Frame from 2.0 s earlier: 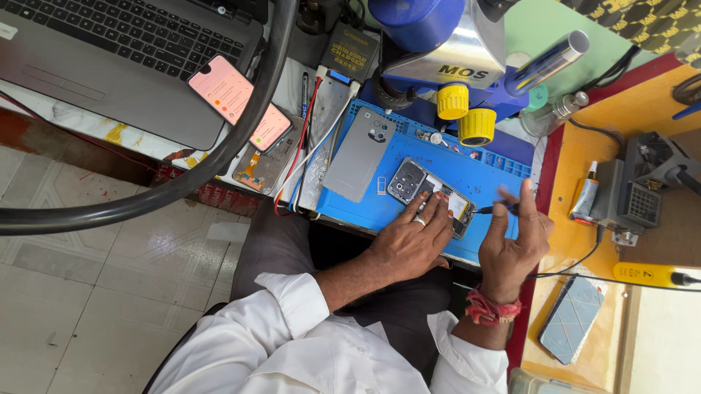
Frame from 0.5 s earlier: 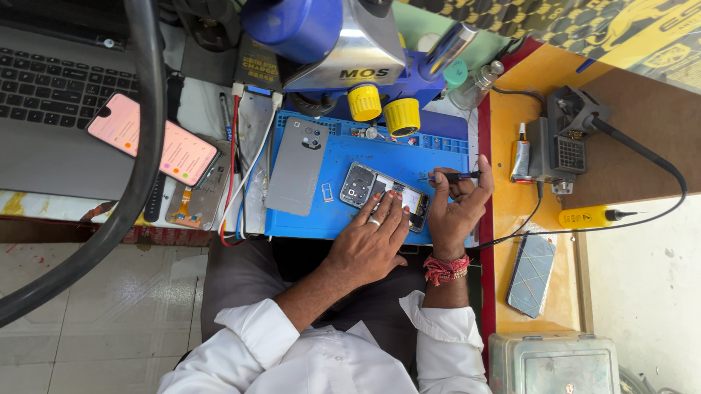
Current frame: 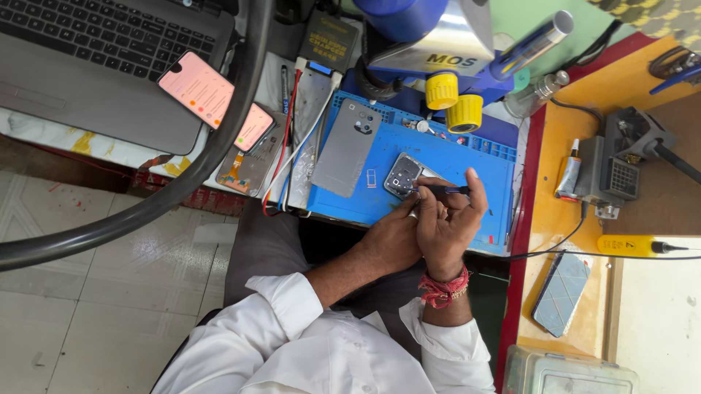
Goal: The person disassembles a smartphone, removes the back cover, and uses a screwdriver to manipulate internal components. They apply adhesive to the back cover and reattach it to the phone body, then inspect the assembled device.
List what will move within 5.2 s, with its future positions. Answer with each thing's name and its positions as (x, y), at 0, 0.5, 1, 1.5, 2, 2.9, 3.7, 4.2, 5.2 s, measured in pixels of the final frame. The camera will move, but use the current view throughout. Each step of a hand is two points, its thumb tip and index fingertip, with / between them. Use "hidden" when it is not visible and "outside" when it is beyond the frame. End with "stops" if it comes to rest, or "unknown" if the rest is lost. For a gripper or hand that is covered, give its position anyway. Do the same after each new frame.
blue precision screwdriver: (444, 190) (432, 186) (432, 186) (428, 187) (430, 188) (425, 188) (425, 185) stops
left hand: (433, 233)/(436, 221) (431, 235)/(434, 222) (433, 234)/(435, 222) (433, 236)/(431, 223) (432, 236)/(430, 227) (432, 239)/(436, 223) (433, 235)/(429, 231) (440, 236)/(442, 221) (443, 231)/(447, 205)
right hand: (425, 192)/(472, 174) (417, 189)/(457, 167) (417, 187)/(455, 166) (414, 189)/(448, 168) (416, 190)/(453, 170) (408, 188)/(439, 161) (414, 180)/(434, 154) (413, 180)/(434, 151) (408, 188)/(433, 156)

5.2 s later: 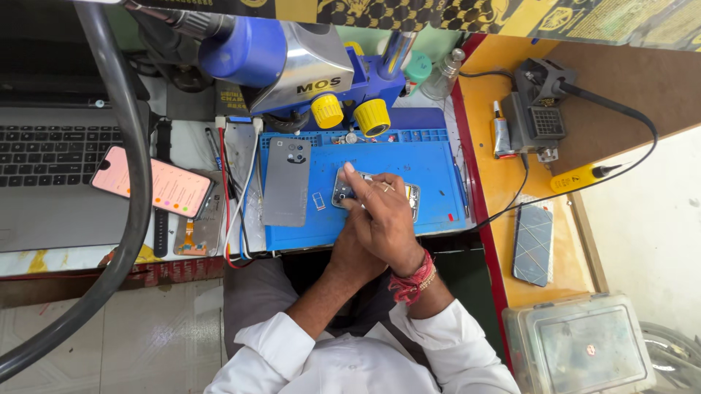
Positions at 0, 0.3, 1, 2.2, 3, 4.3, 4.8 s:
blue precision screwdriver: (353, 192) (358, 190) (429, 168) (385, 177) (379, 172) (378, 189) (372, 186)
left hand: (401, 230)/(395, 204) (400, 230)/(398, 209) (402, 257)/(394, 209) (394, 234)/(392, 209) (390, 232)/(388, 216) (391, 227)/(386, 207) (391, 230)/(385, 223)
right hand: (343, 203)/(348, 170) (352, 200)/(352, 167) (424, 166)/(454, 143) (376, 177)/(404, 152) (371, 173)/(396, 146) (374, 189)/(399, 164) (364, 187)/(388, 159)

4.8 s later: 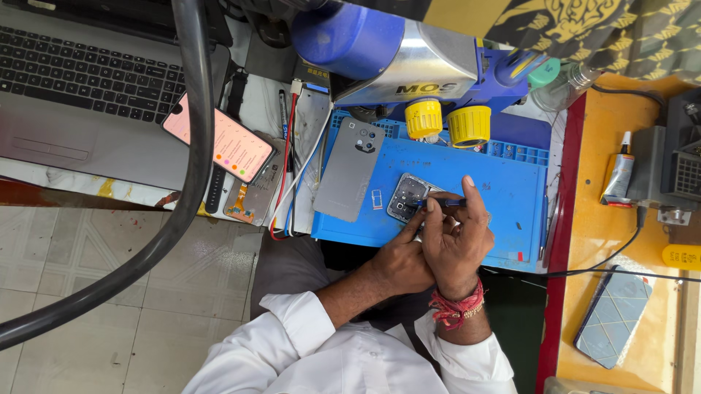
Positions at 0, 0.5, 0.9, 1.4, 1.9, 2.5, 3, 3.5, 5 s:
opened smartphone without back cover: (434, 209) (439, 213) (443, 208) (447, 208) (448, 208) (445, 204) (440, 196) (446, 196) (451, 205)
blue precision screwdriver: (442, 204) (437, 206) (430, 210) (428, 198) (427, 208) (430, 201) (479, 193) (497, 174) (491, 182)
left hand: (448, 253)/(443, 242) (450, 256)/(449, 237) (451, 258)/(454, 240) (450, 257)/(459, 240) (460, 268)/(464, 248) (465, 266)/(477, 237) (460, 258)/(470, 225) (382, 242)/(386, 236) (463, 190)/(460, 191)
right hand: (432, 200)/(472, 179) (426, 205)/(454, 180) (418, 203)/(433, 174) (414, 203)/(432, 169) (408, 217)/(434, 179) (424, 199)/(433, 169) (464, 191)/(493, 177) (501, 186)/(512, 187) (482, 199)/(483, 197)

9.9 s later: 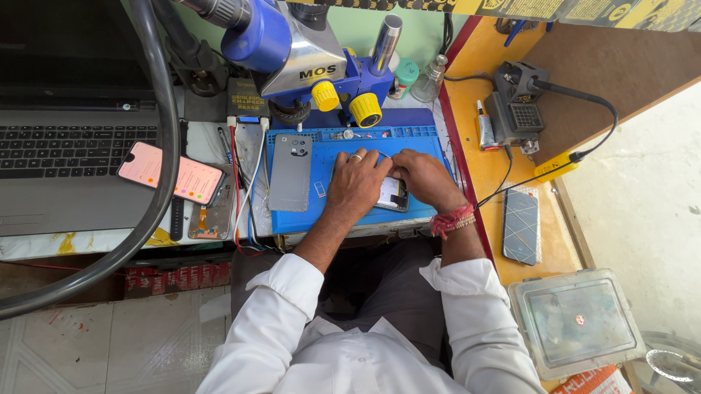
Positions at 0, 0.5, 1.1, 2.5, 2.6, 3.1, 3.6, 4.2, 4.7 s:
blue precision screwdriver: (395, 160) (395, 160) (404, 157) (399, 138) (395, 138) (375, 139) (361, 144) stops
right hand: (389, 173)/(393, 169) (391, 180)/(389, 168) (407, 162)/(414, 158) (398, 120)/(394, 127) (393, 122)/(390, 128) (366, 135)/(370, 135) (355, 149)/(362, 151) (354, 150)/(368, 158) (354, 150)/(363, 155)

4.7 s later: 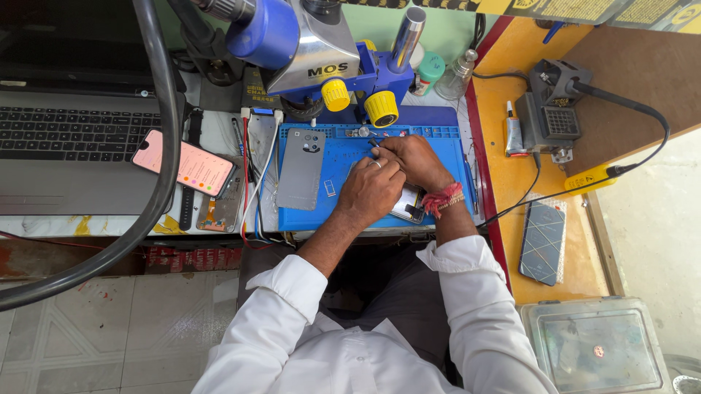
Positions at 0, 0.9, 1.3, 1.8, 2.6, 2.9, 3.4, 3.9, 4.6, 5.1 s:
blue precision screwdriver: (378, 149) (379, 156) (383, 152) (381, 156) (388, 152) (385, 155) (449, 151) (425, 184) (423, 204) (422, 208)
left hand: (397, 180)/(393, 184) (398, 180)/(395, 185) (396, 181)/(394, 186) (394, 181)/(392, 185) (397, 192)/(391, 189) (397, 192)/(390, 190) (398, 191)/(395, 183) (395, 184)/(399, 175) (401, 214)/(397, 193) (397, 201)/(403, 182)
right hand: (372, 152)/(382, 157) (380, 160)/(376, 156) (388, 159)/(387, 161) (386, 162)/(383, 156) (388, 156)/(394, 156) (386, 158)/(389, 152) (442, 152)/(444, 146) (417, 188)/(420, 183) (421, 205)/(414, 186) (402, 217)/(417, 180)

